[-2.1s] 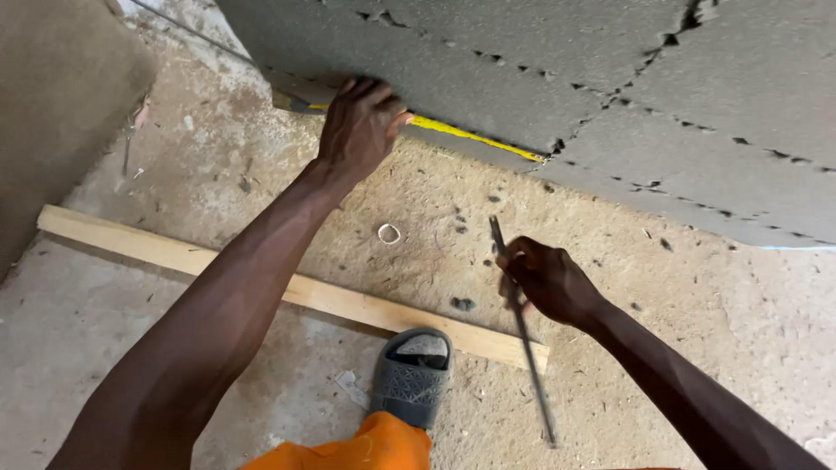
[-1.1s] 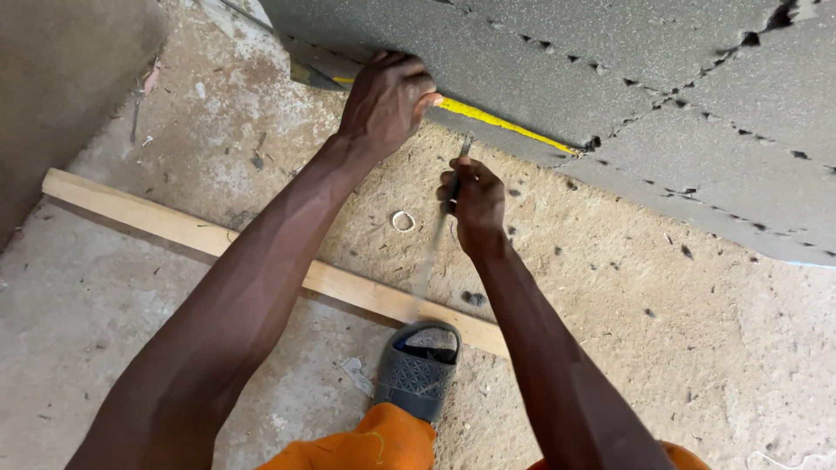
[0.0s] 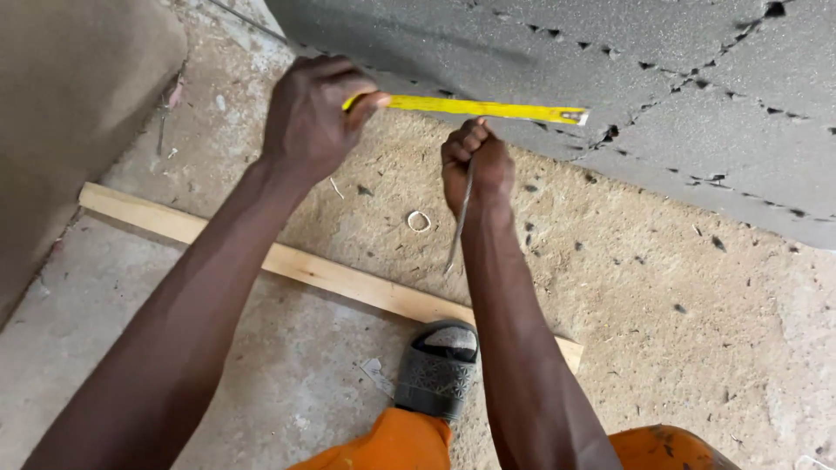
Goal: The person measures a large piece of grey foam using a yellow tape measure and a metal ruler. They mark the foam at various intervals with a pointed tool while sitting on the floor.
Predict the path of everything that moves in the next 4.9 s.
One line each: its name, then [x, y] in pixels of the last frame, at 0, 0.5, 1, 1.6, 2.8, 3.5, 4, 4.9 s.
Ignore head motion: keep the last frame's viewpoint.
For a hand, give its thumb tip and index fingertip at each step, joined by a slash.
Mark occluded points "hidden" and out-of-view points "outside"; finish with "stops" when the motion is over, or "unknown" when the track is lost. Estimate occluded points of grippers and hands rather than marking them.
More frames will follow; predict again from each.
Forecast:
yellow tape measure with extended blade: [425, 103] [305, 177] [303, 218] [359, 180] [392, 75] [392, 79] [364, 41] [289, 72]
thin metal ruler blade: [465, 200] [479, 143] [498, 113] [547, 129] [418, 234] [397, 187] [404, 189] [398, 169]
left hand: [385, 94]/[380, 96] [278, 200]/[277, 204] [277, 241]/[277, 239] [331, 181]/[329, 190] [361, 68]/[363, 61] [362, 63]/[358, 73] [325, 33]/[325, 26] [224, 62]/[229, 70]
right hand: [480, 133]/[482, 125] [482, 185]/[500, 154] [535, 138]/[536, 138] [573, 142]/[585, 130] [412, 174]/[403, 175] [406, 113]/[407, 110] [404, 91]/[408, 89] [396, 101]/[403, 94]

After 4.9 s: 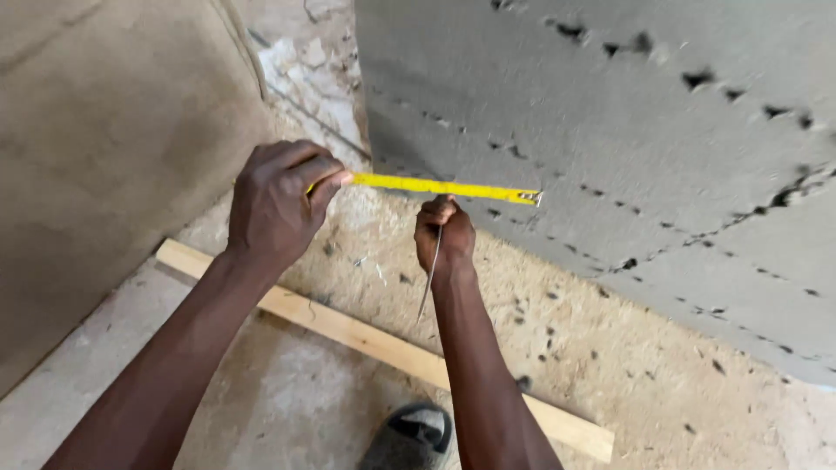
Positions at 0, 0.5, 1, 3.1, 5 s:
yellow tape measure with extended blade: [389, 183] [524, 188] [549, 179] [569, 184] hidden
thin metal ruler blade: [435, 255] [453, 351] [512, 332] hidden hidden
left hand: [348, 172]/[345, 176] [487, 177]/[494, 163] [524, 166]/[521, 156] [530, 175]/[526, 175] unknown
right hand: [440, 201]/[449, 198] [476, 366]/[463, 373] [518, 344]/[519, 356] outside unknown

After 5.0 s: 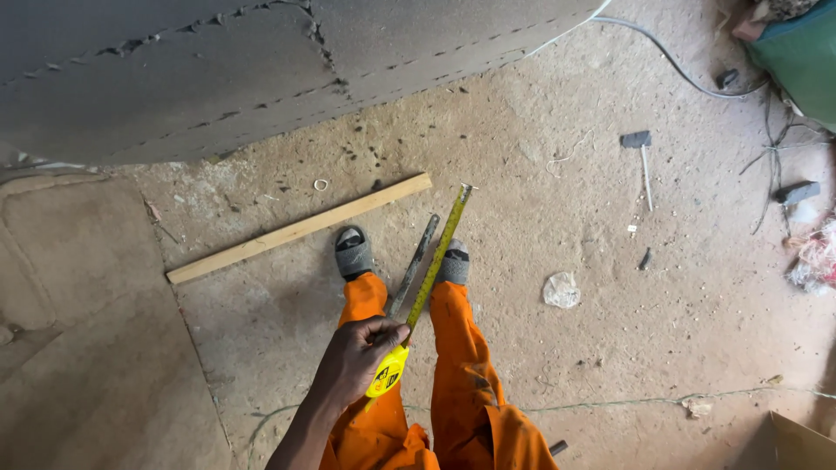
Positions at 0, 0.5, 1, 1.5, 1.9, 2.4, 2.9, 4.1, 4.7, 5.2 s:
yellow tape measure with extended blade: [413, 319] [394, 325] [360, 319] [356, 309] [613, 232] outside outside hidden hidden hidden
thin metal ruler blade: [413, 268] [395, 277] [369, 261] [346, 244] [611, 177] outside outside hidden hidden hidden
left hand: [408, 331]/[412, 341] [389, 339]/[389, 351] [348, 339]/[355, 350] [341, 334]/[348, 367] [599, 275]/[589, 308] outside outside unknown

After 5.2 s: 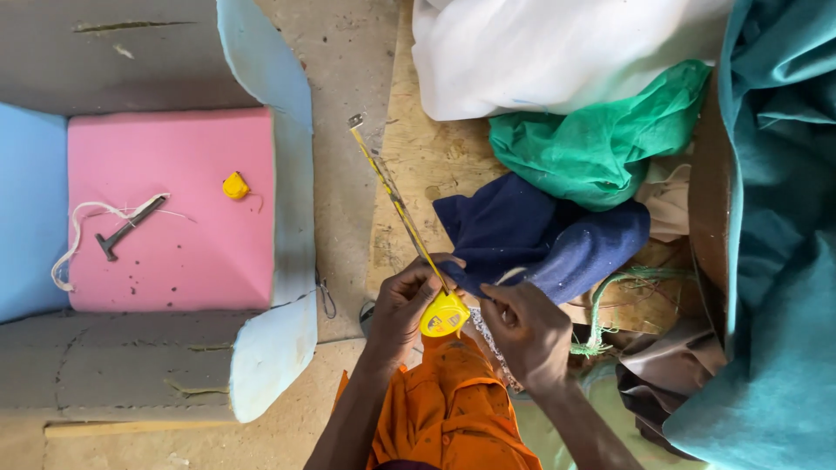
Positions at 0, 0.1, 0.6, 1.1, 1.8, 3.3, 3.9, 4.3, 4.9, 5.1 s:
yellow tape measure with extended blade: [425, 258] [424, 262] [363, 261] [345, 241] [476, 275] [531, 287] [492, 271] [484, 273] [510, 269] [512, 261]
thin metal ruler blade: [404, 219] [400, 218] [351, 241] [333, 219] [464, 246] [520, 264] [473, 248] [463, 249] [490, 234] [490, 229]
navy blue cloth with zipper: [538, 240] [540, 243] [527, 253] [536, 249] [565, 262] [565, 262] [600, 272] [577, 273] [562, 262] [559, 256]
frayed light green strip: [601, 290] [601, 290] [601, 290] [601, 290] [569, 331] [656, 325] outside [674, 388] stops
left hand: [440, 282]/[454, 288] [442, 284]/[454, 294] [396, 287]/[413, 291] [376, 270]/[393, 281] [484, 298]/[482, 306] [537, 303]/[533, 305] [481, 289]/[480, 293] [474, 292]/[478, 295] [503, 290]/[501, 291] [504, 283]/[505, 283]
right hand: [489, 292]/[486, 287] [489, 296]/[485, 299] [517, 356]/[518, 357] [621, 303]/[621, 298] [579, 281]/[568, 292] [566, 311]/[580, 325] [720, 300]/[732, 285] [763, 384]/[816, 407] [526, 268]/[528, 257] [504, 274]/[508, 267]

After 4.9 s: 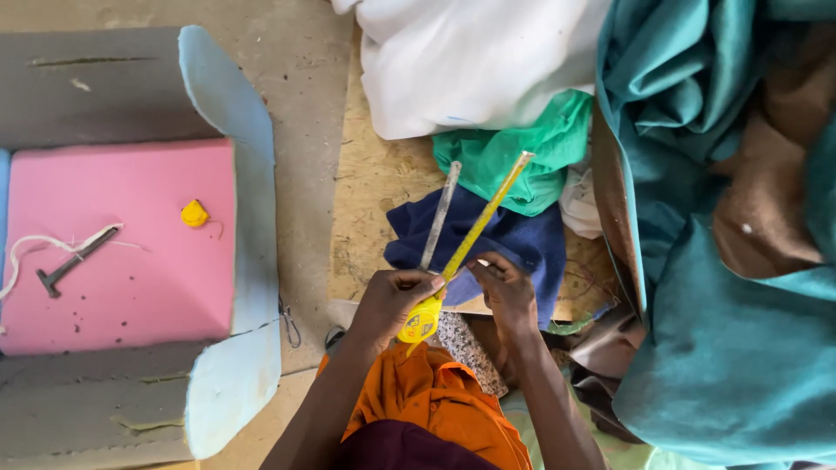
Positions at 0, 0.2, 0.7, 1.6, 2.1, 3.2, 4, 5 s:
yellow tape measure with extended blade: [453, 265] [454, 257] [457, 238] [452, 253] [406, 206] outside outside outside
thin metal ruler blade: [434, 235] [434, 230] [434, 206] [424, 225] [371, 176] outside outside [15, 461]
navy blue cloth with zipper: [486, 245] [484, 242] [480, 236] [474, 259] [478, 252] [333, 395] hidden hidden
left hand: [448, 284]/[448, 286] [448, 277]/[450, 278] [451, 261]/[454, 263] [441, 274]/[441, 274] [400, 229]/[398, 229] outside outside outside
right hand: [471, 267]/[473, 258] [453, 276]/[457, 270] [473, 262]/[476, 262] [476, 287]/[476, 285] [568, 296]/[588, 307] [223, 420]/[224, 420] outside outside/[31, 448]

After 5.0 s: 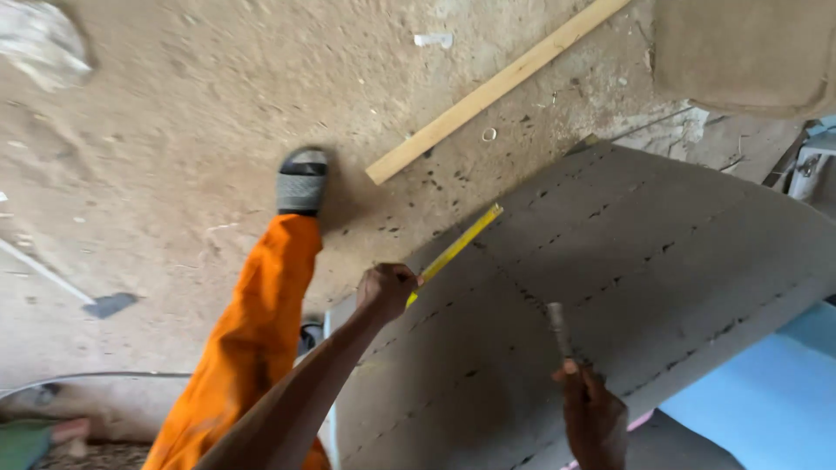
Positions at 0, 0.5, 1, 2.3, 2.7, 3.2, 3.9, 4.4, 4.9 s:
yellow tape measure with extended blade: [438, 265] [467, 250] [423, 302] [440, 298] [440, 299] [448, 298] [429, 295] [423, 288] [413, 284]
thin metal ruler blade: [568, 363] [560, 346] [570, 354] [520, 300] [560, 318] [581, 302] [583, 288] [572, 277] [555, 271]
left hand: [421, 277]/[419, 288] [454, 260]/[453, 272] [405, 313]/[398, 324] [429, 297]/[423, 313] [425, 298]/[427, 312] [434, 298]/[434, 308] [402, 297]/[420, 306] [400, 287]/[410, 299] [394, 290]/[394, 294]
right hand: [572, 364]/[555, 380] [557, 362]/[569, 345] [563, 343]/[562, 354] [522, 305]/[523, 306] [508, 297]/[495, 280] [518, 283]/[503, 267] [515, 289]/[522, 297] [503, 286]/[511, 290] [494, 269]/[498, 271]

